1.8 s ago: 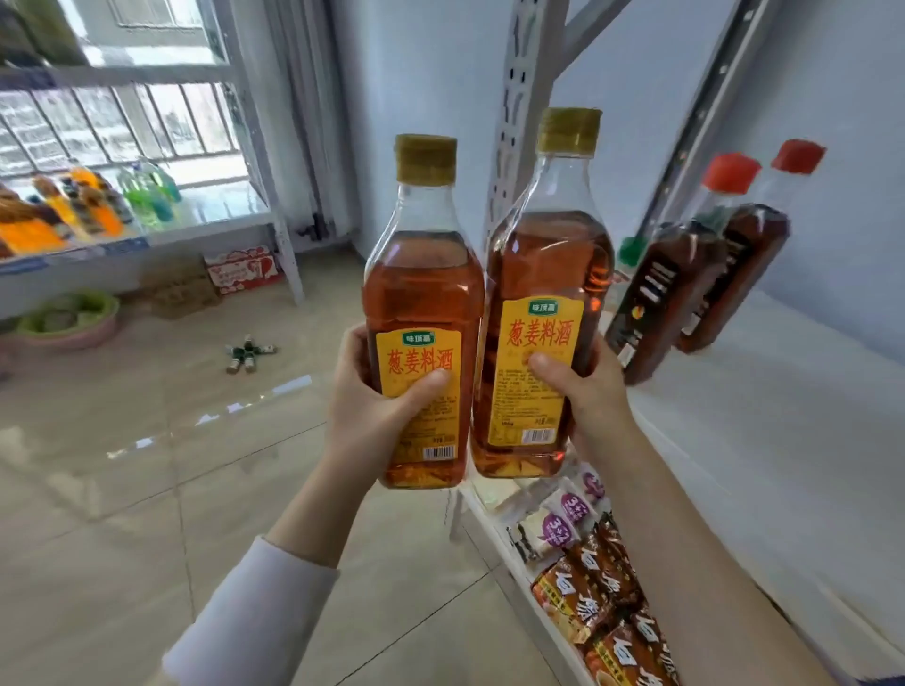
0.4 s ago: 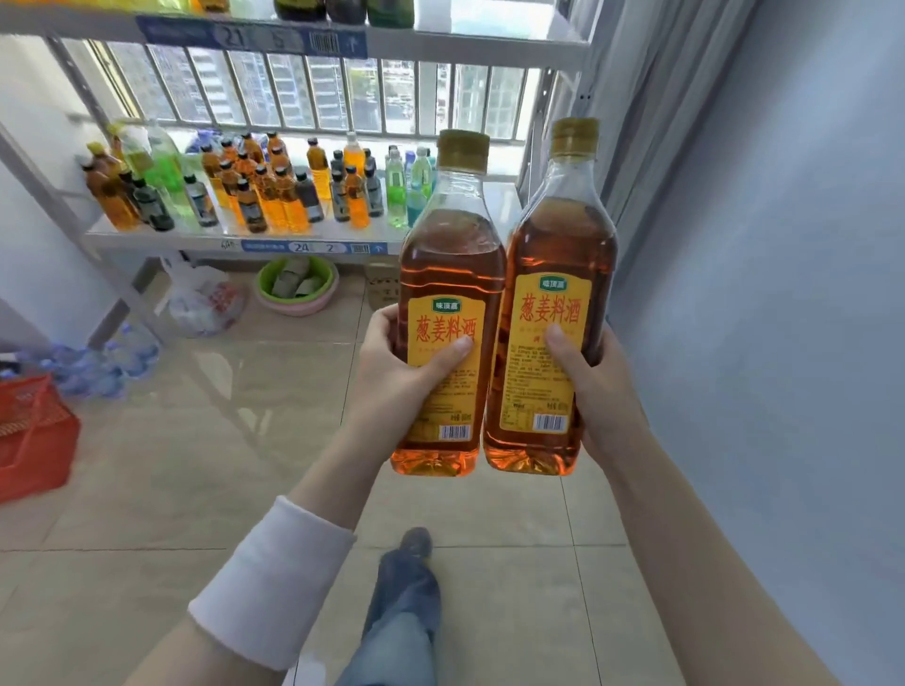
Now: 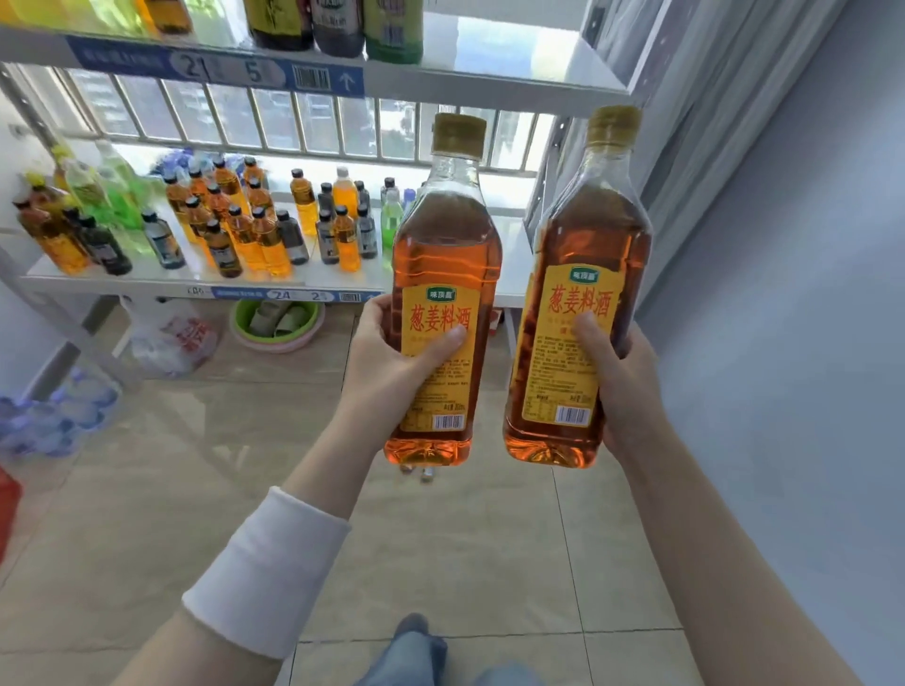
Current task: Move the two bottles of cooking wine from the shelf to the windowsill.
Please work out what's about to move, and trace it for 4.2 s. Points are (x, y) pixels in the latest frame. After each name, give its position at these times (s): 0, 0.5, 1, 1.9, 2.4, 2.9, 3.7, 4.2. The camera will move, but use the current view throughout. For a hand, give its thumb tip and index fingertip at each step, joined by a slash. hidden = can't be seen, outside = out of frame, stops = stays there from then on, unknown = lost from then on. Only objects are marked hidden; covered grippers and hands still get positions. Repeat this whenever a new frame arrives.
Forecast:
cooking wine bottle with gold cap: (441, 308) (491, 155) (466, 39) outside outside outside outside outside
cooking wine bottle with gold cap: (580, 304) (574, 150) (540, 37) outside outside outside outside outside
left hand: (468, 333)/(419, 294) (519, 154)/(481, 145) (495, 32)/(457, 36) outside outside outside outside outside
right hand: (575, 316)/(568, 302) (574, 153)/(567, 158) (539, 32)/(532, 45) outside outside outside outside outside

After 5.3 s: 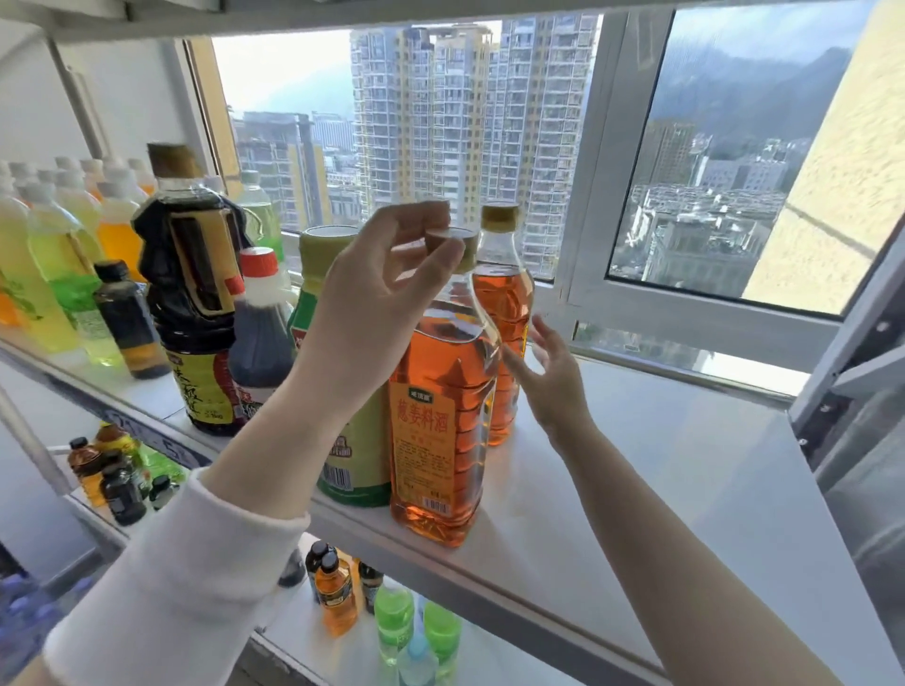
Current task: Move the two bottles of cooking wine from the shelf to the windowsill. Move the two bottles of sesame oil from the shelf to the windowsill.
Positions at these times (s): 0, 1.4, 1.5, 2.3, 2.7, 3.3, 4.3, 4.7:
left hand: (468, 243)/(454, 213) (332, 297)/(314, 227) (294, 401)/(293, 318) unknown
right hand: (493, 348)/(529, 314) (607, 423)/(624, 395) (592, 517)/(640, 476) unknown

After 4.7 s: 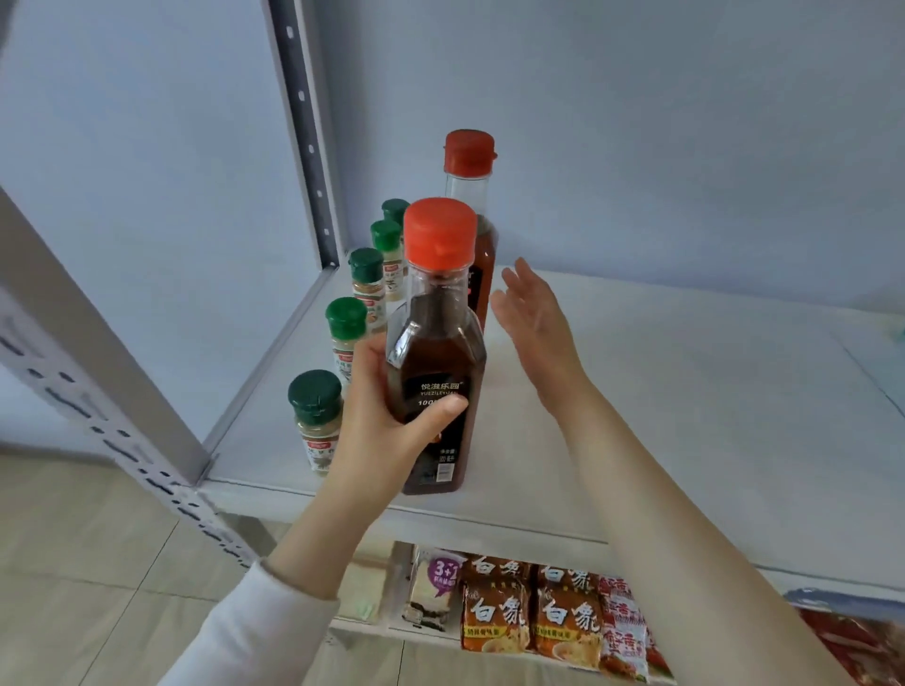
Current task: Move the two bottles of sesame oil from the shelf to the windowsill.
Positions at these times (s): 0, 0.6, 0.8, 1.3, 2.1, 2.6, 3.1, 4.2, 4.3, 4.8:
sesame oil bottle with red cap: (434, 371) (436, 392) (356, 449) hidden outside outside hidden hidden hidden hidden
sesame oil bottle with red cap: (478, 255) (502, 286) (525, 291) outside outside outside outside hidden hidden hidden
left hand: (466, 395)/(420, 344) (488, 422)/(426, 383) (413, 496)/(348, 447) unknown
right hand: (485, 293)/(514, 260) (466, 351)/(480, 311) (487, 375)/(471, 322) outside outside outside unknown

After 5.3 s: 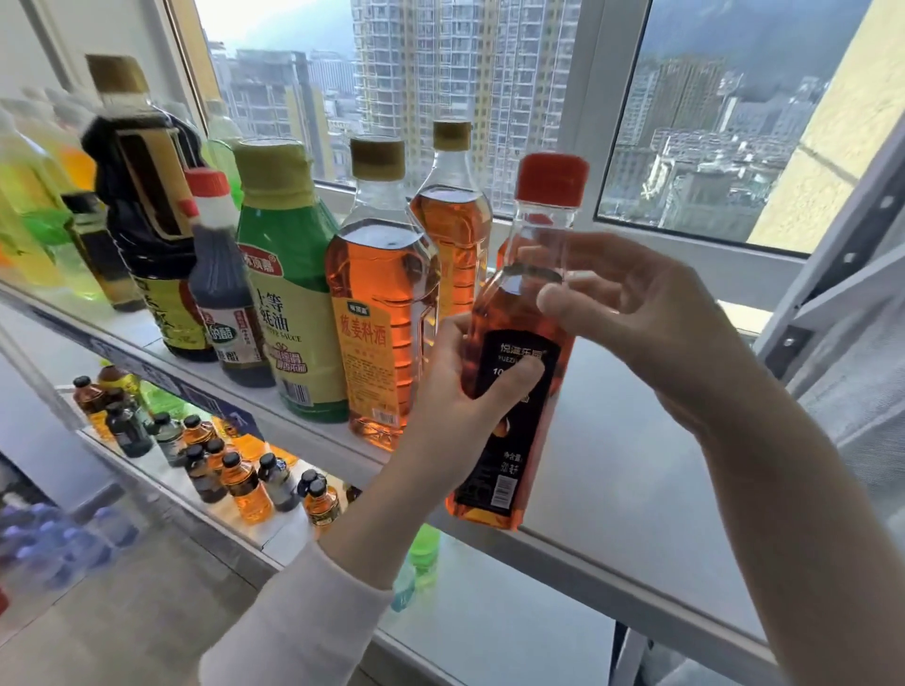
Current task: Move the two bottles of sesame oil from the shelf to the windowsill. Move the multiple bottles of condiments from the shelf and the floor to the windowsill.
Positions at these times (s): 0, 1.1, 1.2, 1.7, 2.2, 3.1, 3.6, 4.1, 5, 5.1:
sesame oil bottle with red cap: (515, 361) (468, 355) stops
left hand: (548, 366)/(513, 325) (416, 295)/(403, 256) (424, 283)/(408, 244) (472, 202)/(443, 146) (500, 198)/(475, 145) outside/(313, 577) unknown
right hand: (525, 298)/(520, 241) (441, 300)/(479, 248) (441, 303)/(480, 246) (620, 278)/(592, 276) (569, 294)/(525, 290) outside/(512, 657) unknown

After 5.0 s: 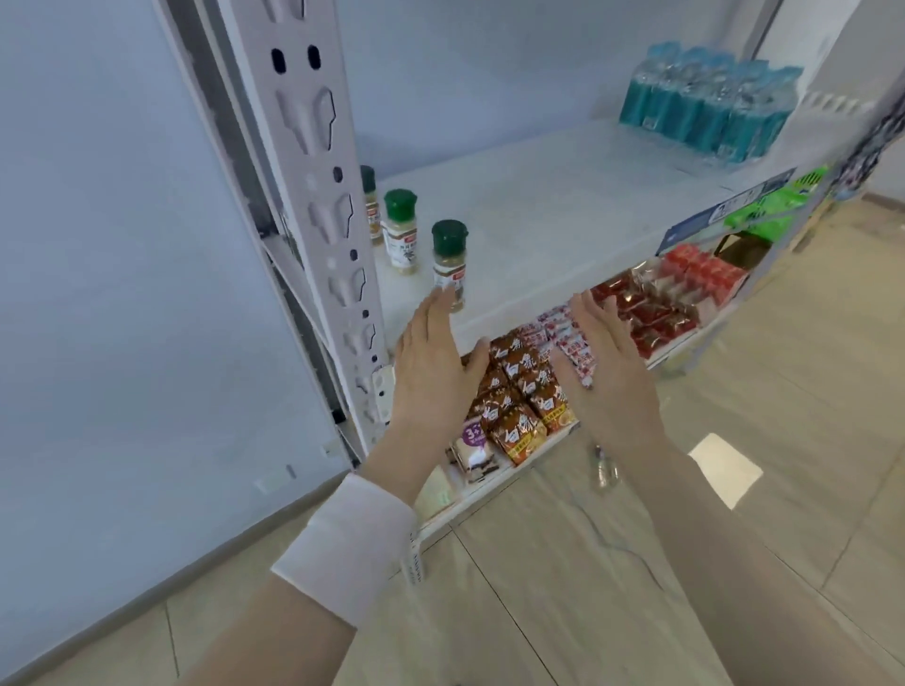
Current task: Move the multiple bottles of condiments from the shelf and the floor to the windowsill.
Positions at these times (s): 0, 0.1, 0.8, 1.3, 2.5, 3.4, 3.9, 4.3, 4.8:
spice shaker with dark green cap: (450, 263) (450, 263) (412, 272) (390, 260) hidden hidden hidden hidden hidden
spice shaker with bright green cap: (402, 231) (402, 231) (402, 231) (407, 228) outside hidden hidden hidden hidden
left hand: (482, 333)/(447, 283) (476, 305)/(433, 259) (439, 276)/(404, 265) (408, 262)/(378, 256) unknown
right hand: (549, 344)/(568, 299) (547, 313)/(563, 267) (438, 239)/(428, 208) (403, 248)/(402, 228) outside unknown

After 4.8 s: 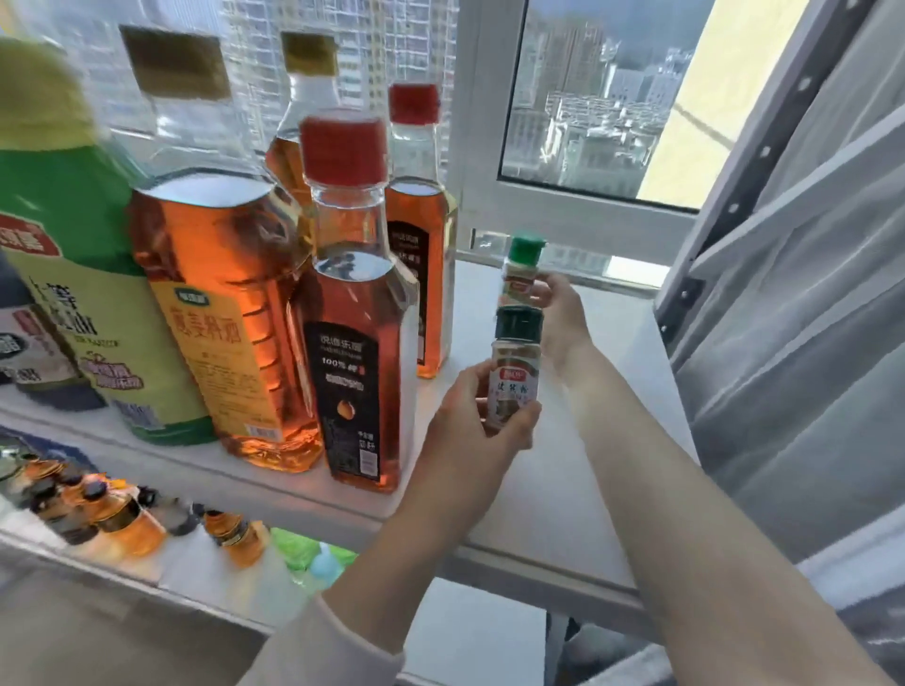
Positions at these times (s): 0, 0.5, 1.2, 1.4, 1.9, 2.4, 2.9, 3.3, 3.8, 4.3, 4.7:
spice shaker with dark green cap: (515, 371) (490, 342) (516, 324) (517, 326) (502, 284) (498, 276) (435, 321) hidden hidden hidden hidden
spice shaker with bright green cap: (520, 276) (503, 256) (502, 244) (502, 244) (502, 244) (502, 244) (502, 244) hidden hidden hidden hidden
left hand: (539, 402)/(515, 364) (515, 371)/(498, 339) (534, 356)/(508, 315) (532, 358)/(509, 316) (517, 373)/(478, 319) (525, 365)/(486, 315) (526, 534)/(508, 435) outside unknown
right hand: (509, 286)/(514, 278) (484, 277)/(506, 259) (524, 285)/(524, 257) (502, 318)/(516, 295) (490, 284)/(510, 259) (487, 272)/(519, 244) (569, 447)/(613, 413) outside unknown

